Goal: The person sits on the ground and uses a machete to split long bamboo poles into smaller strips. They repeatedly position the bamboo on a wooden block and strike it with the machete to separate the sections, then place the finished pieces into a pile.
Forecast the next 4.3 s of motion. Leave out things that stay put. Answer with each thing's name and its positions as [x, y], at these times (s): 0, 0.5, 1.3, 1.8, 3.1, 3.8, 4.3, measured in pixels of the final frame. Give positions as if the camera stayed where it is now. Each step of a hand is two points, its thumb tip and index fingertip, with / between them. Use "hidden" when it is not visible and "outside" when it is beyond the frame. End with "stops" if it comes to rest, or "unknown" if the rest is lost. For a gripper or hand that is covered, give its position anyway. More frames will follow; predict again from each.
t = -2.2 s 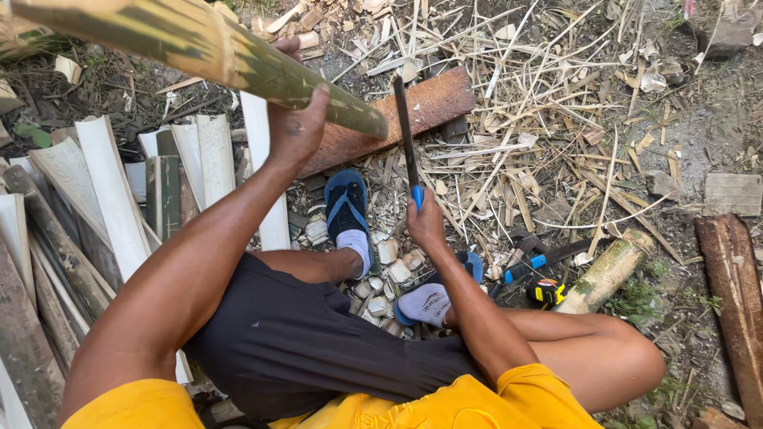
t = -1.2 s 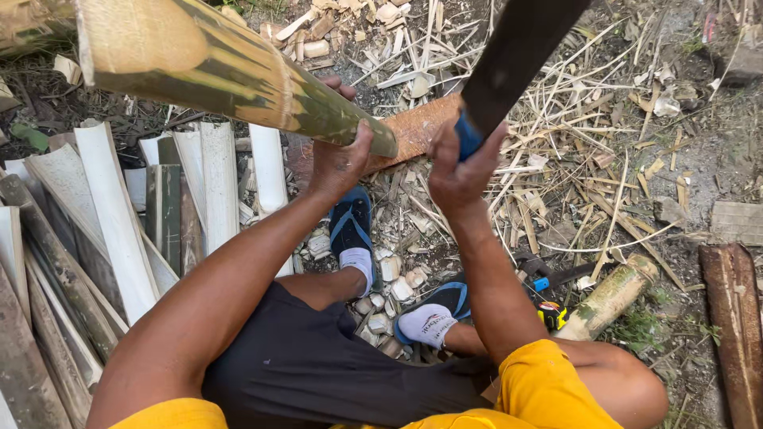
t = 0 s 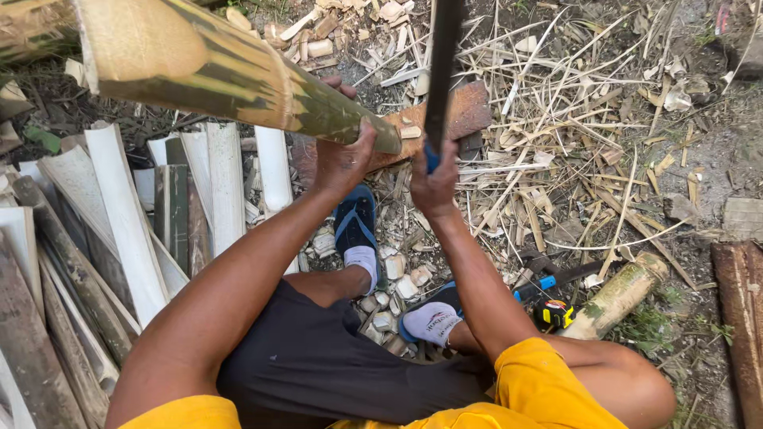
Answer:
machete with blue handle: [439, 83] [406, 88] [352, 108] [322, 148] [380, 157] [422, 168] [436, 171]
green-skinned split bamboo piece: [265, 83] [255, 84] [173, 101] [54, 206] hidden outside hidden
tan split bamboo piece with white inside: [275, 185] [275, 185] [275, 185] [275, 185] [287, 161] [221, 89] [226, 93]
left hand: [368, 123]/[338, 79] [362, 125]/[334, 79] [276, 119]/[266, 105] [208, 190]/[185, 186] [301, 213]/[284, 207] [286, 128]/[218, 96] [217, 45]/outside
right hand: [419, 148]/[429, 146] [414, 162]/[425, 159] [377, 190]/[385, 183] [386, 220]/[393, 216] [411, 235]/[418, 236] [422, 224]/[426, 225] [426, 221]/[435, 216]

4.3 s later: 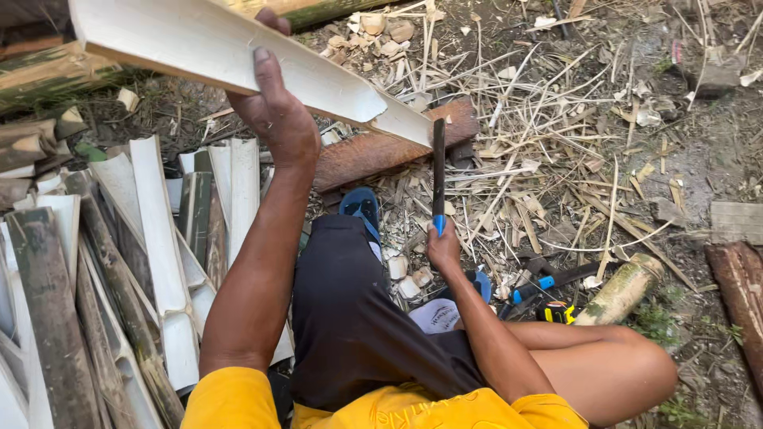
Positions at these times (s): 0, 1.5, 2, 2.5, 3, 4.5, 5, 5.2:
machete with blue handle: [439, 179] [394, 85] [342, 103] [389, 93] [368, 90] [397, 176] [351, 89] [355, 86]
tan split bamboo piece with white inside: [280, 74] [356, 96] [308, 66] [335, 98] [343, 101] hidden [371, 109] [361, 109]
left hand: [267, 58]/[250, 29] [302, 9]/outside [238, 28]/outside [274, 20]/outside [284, 28]/outside unknown
right hand: [433, 225]/[441, 221] [406, 182]/[416, 163] [382, 200]/[394, 179] [397, 183]/[411, 162] [388, 178]/[402, 158] [405, 227]/[415, 220] [380, 177]/[391, 156] [387, 189]/[397, 164]

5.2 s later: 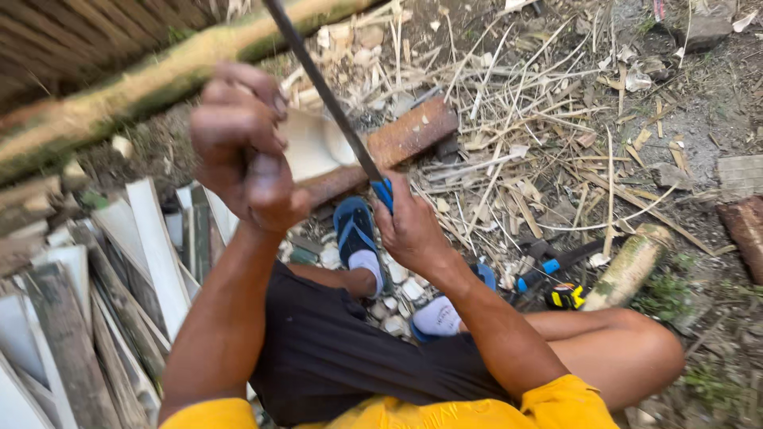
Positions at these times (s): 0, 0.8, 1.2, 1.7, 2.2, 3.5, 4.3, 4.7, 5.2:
machete with blue handle: [331, 105] [329, 109] [334, 118] [350, 131] [377, 155] [382, 121] [377, 123] [399, 157] [410, 171]
tan split bamboo piece with white inside: [312, 141] [313, 141] [307, 144] [304, 141] [298, 131] [307, 111] [302, 113] [289, 118] [290, 118]
left hand: [279, 152]/[270, 137] [286, 156]/[282, 143] [281, 155]/[283, 142] [280, 147]/[278, 133] [240, 139]/[243, 116] [271, 78]/[299, 55] [250, 90]/[272, 56] [225, 89]/[258, 62] [214, 93]/[225, 55]
right hand: [378, 199]/[385, 174] [369, 190]/[380, 176] [370, 186]/[381, 176] [378, 189]/[388, 178] [400, 200]/[411, 186] [419, 209]/[418, 213] [419, 204]/[419, 216] [423, 205]/[421, 220] [426, 210]/[425, 218]

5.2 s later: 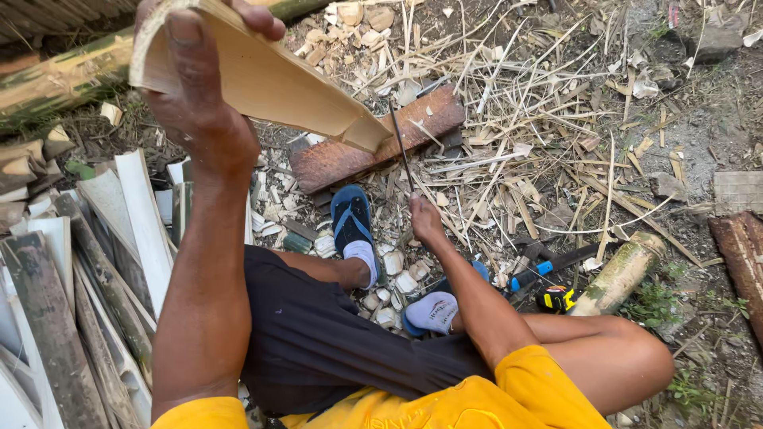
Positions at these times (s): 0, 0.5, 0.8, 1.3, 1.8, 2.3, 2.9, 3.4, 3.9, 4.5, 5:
machete with blue handle: [402, 153] [356, 105] [353, 103] [353, 105] [394, 158] [384, 127] [381, 144] [397, 150] [470, 148] [408, 70] [364, 104]
tan split bamboo piece with white inside: [284, 86] [306, 66] [309, 72] [300, 68] [308, 74] [308, 70] [292, 68] [280, 61] [293, 79] [259, 84] [247, 85]
left hand: [197, 48]/[210, 4] [307, 52]/[158, 6] [306, 52]/[163, 4] [290, 39]/[149, 1] [312, 23]/outside [321, 62]/outside [314, 40]/outside [288, 42]/outside [340, 106]/[323, 64] [328, 110]/[302, 77] [332, 108]/[304, 76]
right hand: [415, 193]/[414, 202] [384, 179]/[376, 192] [378, 172]/[373, 188] [386, 184]/[386, 192] [405, 184]/[404, 205] [404, 185]/[402, 189] [396, 181]/[396, 194] [402, 190]/[409, 198] [440, 211]/[445, 208] [410, 133]/[414, 114] [388, 153]/[397, 146]

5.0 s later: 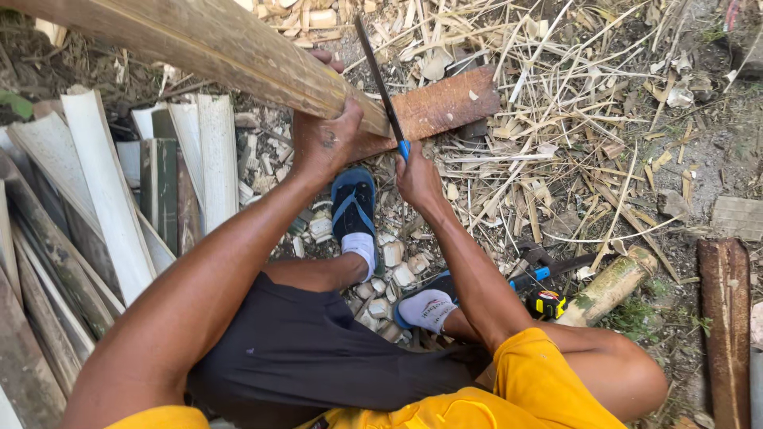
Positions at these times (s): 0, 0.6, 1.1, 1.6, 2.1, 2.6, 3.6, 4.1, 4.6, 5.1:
machete with blue handle: [383, 93] [389, 88] [392, 93] [398, 101] [415, 128] [418, 164] [407, 195] [392, 130] [329, 122] [349, 128]
tan split bamboo piece with white inside: [250, 57] [242, 46] [249, 48] [259, 41] [289, 38] [335, 91] [369, 83] [334, 72] [241, 98] [235, 103]
left hand: [351, 105]/[324, 59] [365, 103]/[339, 58] [364, 100]/[339, 57] [368, 94]/[340, 53] [349, 87]/[332, 80] [277, 0]/outside [377, 57]/outside [325, 51]/outside [209, 64]/[214, 3] [213, 92]/[188, 15]
right hand: [400, 155]/[411, 149] [404, 151]/[417, 145] [403, 152]/[415, 145] [401, 150]/[413, 144] [414, 191]/[426, 188] [420, 227]/[430, 222] [407, 253]/[417, 249] [395, 207]/[392, 212] [350, 206]/[350, 203] [356, 188]/[361, 188]

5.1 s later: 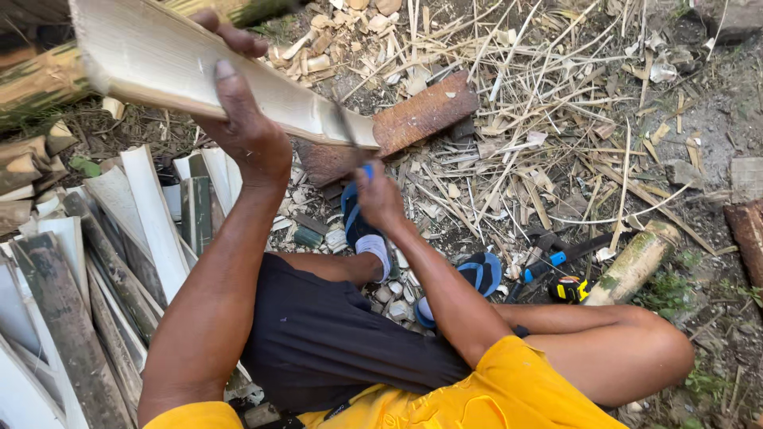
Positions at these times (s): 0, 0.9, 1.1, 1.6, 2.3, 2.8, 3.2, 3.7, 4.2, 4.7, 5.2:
machete with blue handle: [347, 125] [368, 102] [384, 123] [406, 155] [398, 144] [353, 125] [352, 127] [387, 182] [382, 130] [379, 113] [403, 154]
tan split bamboo piece with white inside: [244, 83] [267, 74] [269, 75] [272, 76] [268, 79] [257, 80] [250, 83] [255, 84] [304, 63] [317, 69] [301, 65]
left hand: [229, 75]/[208, 28] [245, 66]/[302, 48] [238, 61]/[303, 50] [231, 52]/[285, 37] [274, 52]/[275, 26] [294, 69]/[256, 32] [292, 81]/[246, 37] [296, 81]/[246, 38] [333, 60]/[242, 30] [331, 53]/[240, 28] [332, 94]/[300, 52]
right hand: [361, 174]/[367, 176] [401, 184]/[401, 193] [404, 191]/[407, 195] [416, 194]/[421, 200] [410, 186]/[410, 199] [376, 193]/[382, 194] [383, 192]/[385, 194] [405, 221]/[407, 223] [399, 193]/[397, 209] [389, 178]/[391, 187] [409, 201]/[411, 209]

